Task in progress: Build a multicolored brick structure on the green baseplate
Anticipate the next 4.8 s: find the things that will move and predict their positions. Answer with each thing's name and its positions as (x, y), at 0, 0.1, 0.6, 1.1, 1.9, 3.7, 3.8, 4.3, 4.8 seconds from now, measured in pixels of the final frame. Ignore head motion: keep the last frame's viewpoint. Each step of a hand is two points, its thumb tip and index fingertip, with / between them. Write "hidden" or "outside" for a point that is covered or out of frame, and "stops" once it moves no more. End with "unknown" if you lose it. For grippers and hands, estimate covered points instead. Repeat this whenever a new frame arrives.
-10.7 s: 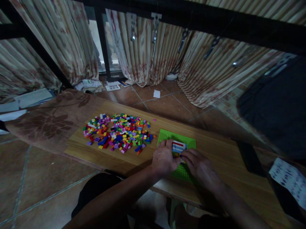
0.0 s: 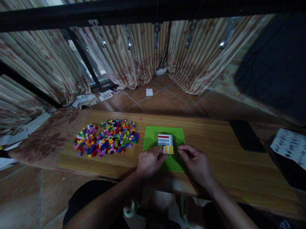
left hand: (165, 156)/(162, 155) (165, 156)/(163, 155) (164, 155)/(163, 152) (163, 156)/(165, 149) (163, 155)/(165, 149) (91, 159)/(128, 145) (76, 155)/(118, 142) (98, 139)/(123, 136) (104, 139)/(112, 135)
right hand: (180, 151)/(178, 150) (180, 151)/(177, 150) (178, 151)/(174, 147) (178, 151)/(174, 147) (176, 152)/(171, 148) (91, 137)/(90, 139) (84, 138)/(84, 140) (81, 141)/(82, 142) (118, 145)/(121, 140)

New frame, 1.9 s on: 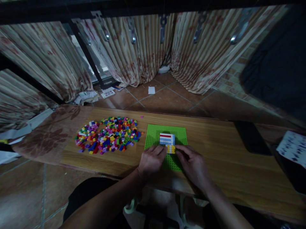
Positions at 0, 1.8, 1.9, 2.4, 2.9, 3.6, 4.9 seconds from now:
left hand: (164, 154)/(167, 149) (92, 157)/(130, 143) (77, 153)/(119, 140) (99, 136)/(125, 134) (105, 136)/(113, 132) (155, 147)/(159, 148) (163, 144)/(161, 145)
right hand: (178, 152)/(173, 147) (93, 134)/(91, 136) (86, 134)/(85, 136) (82, 137)/(84, 139) (119, 142)/(122, 138) (164, 151)/(165, 148) (166, 154)/(164, 151)

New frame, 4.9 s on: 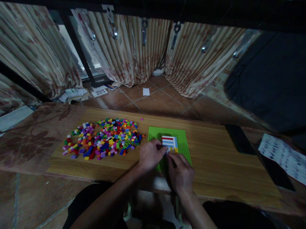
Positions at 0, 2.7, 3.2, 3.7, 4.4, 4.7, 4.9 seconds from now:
small white brick: hidden hidden (87, 132) (114, 130) (172, 152) (167, 152) (165, 153)
right hand: (170, 157)/(167, 155) (88, 132)/(88, 131) (88, 135)/(87, 133) (111, 131)/(116, 129) (170, 157)/(172, 149) (169, 156)/(168, 149) (167, 158)/(166, 153)

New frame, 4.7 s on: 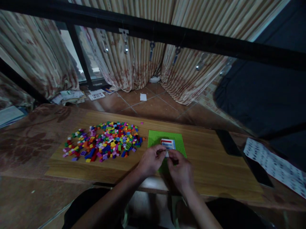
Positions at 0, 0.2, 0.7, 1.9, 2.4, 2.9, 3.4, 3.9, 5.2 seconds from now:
left hand: (165, 153)/(169, 152) (161, 154)/(164, 154) (161, 153)/(164, 155) (165, 150)/(164, 153) (165, 150)/(163, 153) (152, 137)/(152, 146) (171, 167)/(167, 165) (174, 168)/(167, 170) (175, 166)/(164, 173)
right hand: (169, 158)/(168, 151) (166, 160)/(165, 155) (166, 156)/(164, 154) (167, 158)/(165, 156) (168, 158)/(165, 157) (170, 165)/(169, 161) (132, 157)/(135, 152) (122, 158)/(123, 153) (123, 137)/(123, 135)

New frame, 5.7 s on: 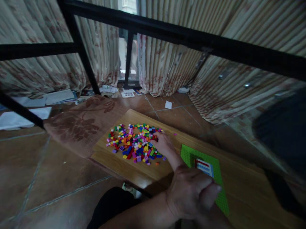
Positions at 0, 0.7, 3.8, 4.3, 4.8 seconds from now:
left hand: (221, 191)/(212, 196) (219, 188)/(215, 196) (205, 179)/(213, 186) unknown
right hand: (153, 140)/(154, 136) (158, 136)/(157, 136) unknown

